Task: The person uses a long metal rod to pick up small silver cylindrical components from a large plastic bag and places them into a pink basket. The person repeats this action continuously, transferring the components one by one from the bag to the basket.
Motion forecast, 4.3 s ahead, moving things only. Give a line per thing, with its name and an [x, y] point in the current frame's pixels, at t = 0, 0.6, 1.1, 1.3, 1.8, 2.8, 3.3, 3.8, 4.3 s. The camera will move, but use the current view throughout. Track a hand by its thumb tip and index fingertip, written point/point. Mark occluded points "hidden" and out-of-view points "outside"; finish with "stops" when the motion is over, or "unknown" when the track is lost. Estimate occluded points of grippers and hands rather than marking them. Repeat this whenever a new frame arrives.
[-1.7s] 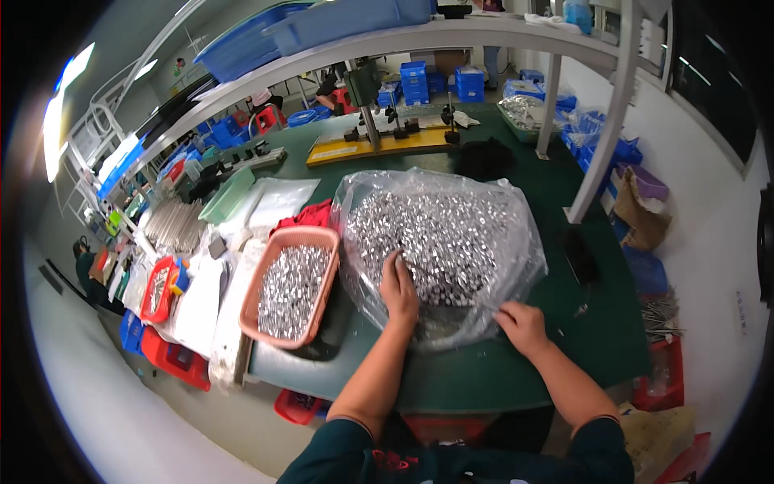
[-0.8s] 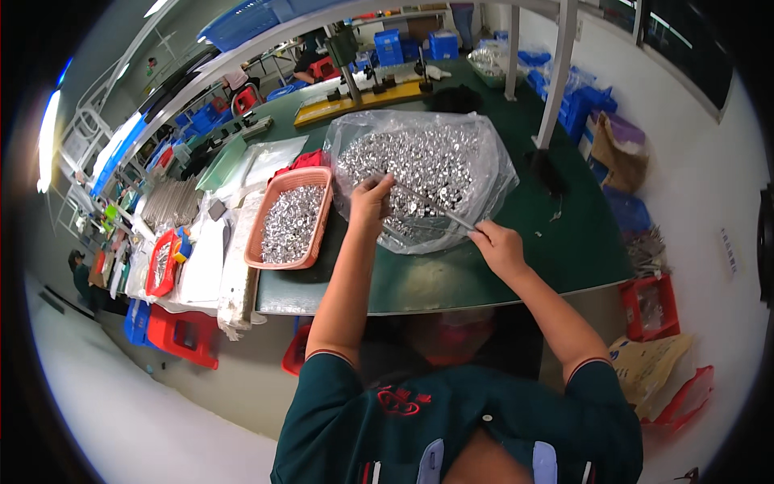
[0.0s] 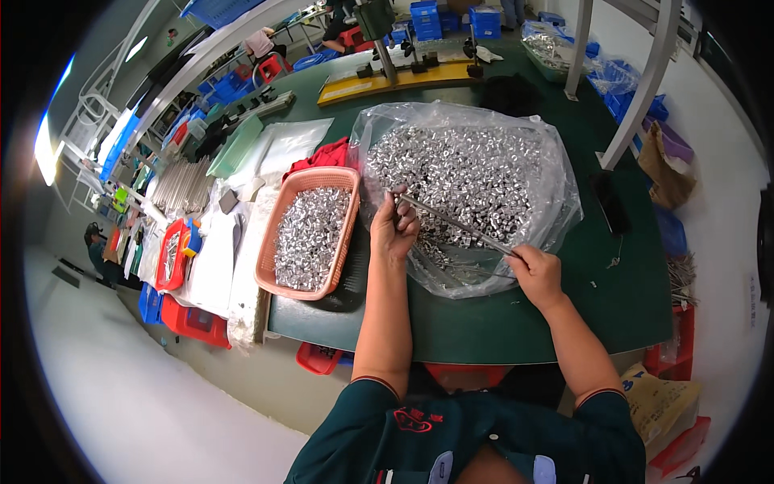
long metal rod: [457, 224] [461, 224] [463, 226] [460, 222] [465, 216] [470, 206] [466, 214] stops
left hand: [384, 194]/[401, 189] [395, 185]/[411, 190] [400, 186]/[413, 193] [391, 185]/[410, 188] [403, 184]/[414, 185] [385, 183]/[399, 180] [393, 184]/[407, 181] [397, 185]/[409, 184] [405, 186]/[409, 191]

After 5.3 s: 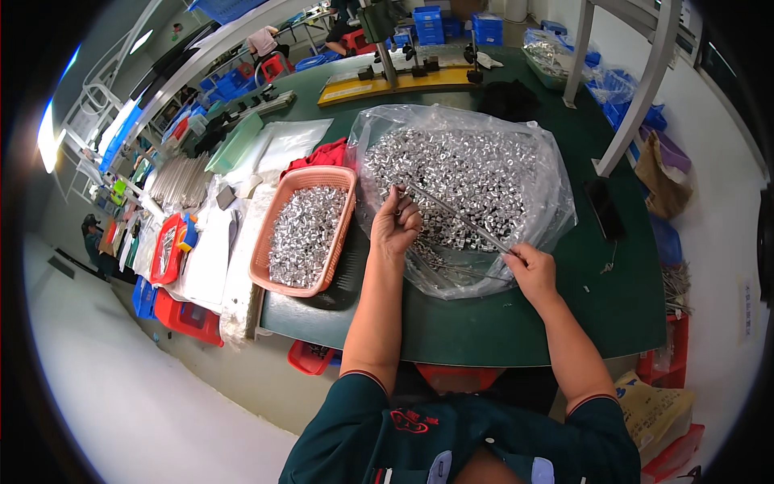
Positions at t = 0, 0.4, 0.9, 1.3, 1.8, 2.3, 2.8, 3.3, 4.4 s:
left hand: [390, 188]/[399, 191] [390, 188]/[401, 189] [399, 187]/[392, 201] [403, 186]/[423, 198] [392, 191]/[402, 190] [376, 189]/[392, 189] [388, 187]/[401, 189] [402, 185]/[425, 196] [381, 188]/[396, 191]

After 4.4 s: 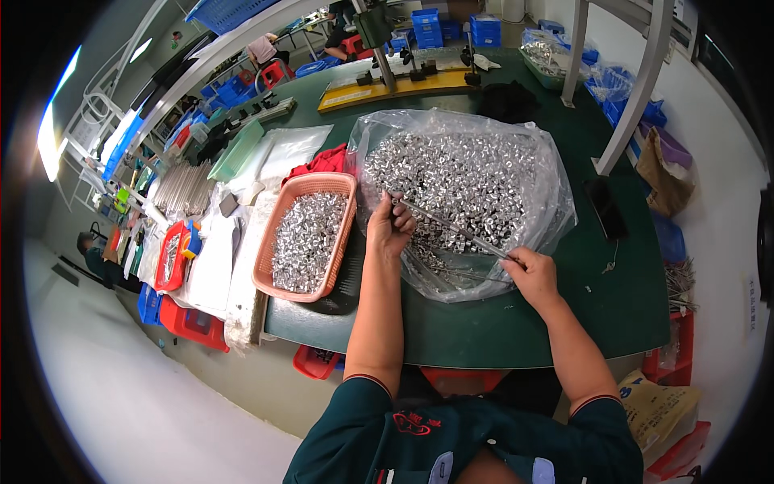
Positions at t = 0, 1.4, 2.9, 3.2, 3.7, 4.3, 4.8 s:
long metal rod: [455, 227] [470, 213] [472, 205] [464, 218] [464, 222] stops
left hand: [382, 192]/[397, 196] [419, 194]/[418, 189] [396, 190]/[402, 187] [397, 191]/[409, 195] stops

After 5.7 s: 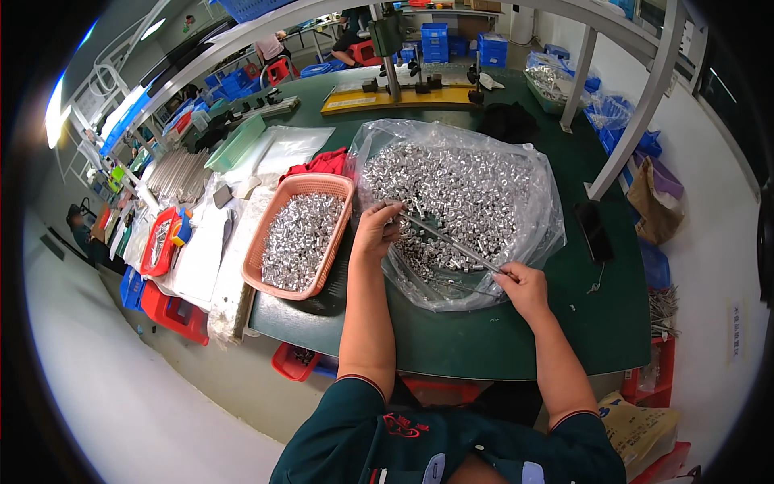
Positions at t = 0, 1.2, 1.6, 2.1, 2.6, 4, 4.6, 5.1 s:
left hand: [397, 207]/[400, 207] [397, 202]/[406, 205] [394, 201]/[403, 203] [411, 203]/[421, 213] [396, 200]/[406, 204] [382, 197]/[396, 203] [390, 199]/[397, 201] [391, 200]/[399, 200]

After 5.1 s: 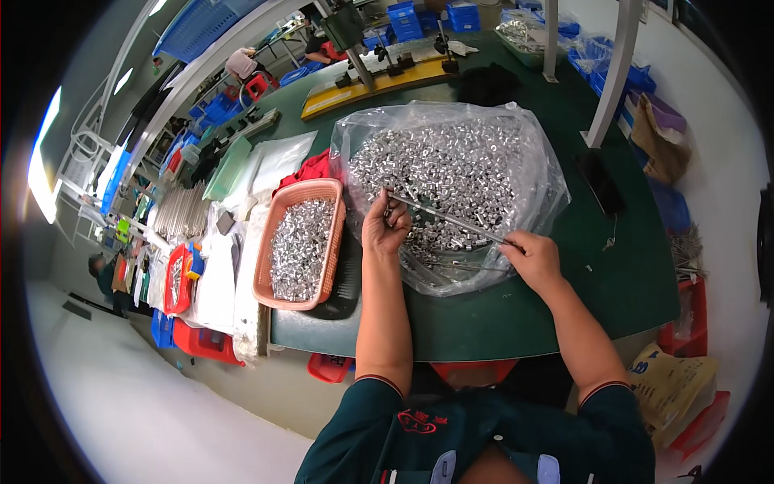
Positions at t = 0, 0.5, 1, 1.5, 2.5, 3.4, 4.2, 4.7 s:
left hand: [379, 191]/[387, 190] [387, 185]/[409, 188] [385, 191]/[396, 191] [380, 190]/[392, 188] [387, 191]/[400, 190] [383, 189]/[396, 188] [381, 189]/[392, 193] [388, 189]/[400, 191]

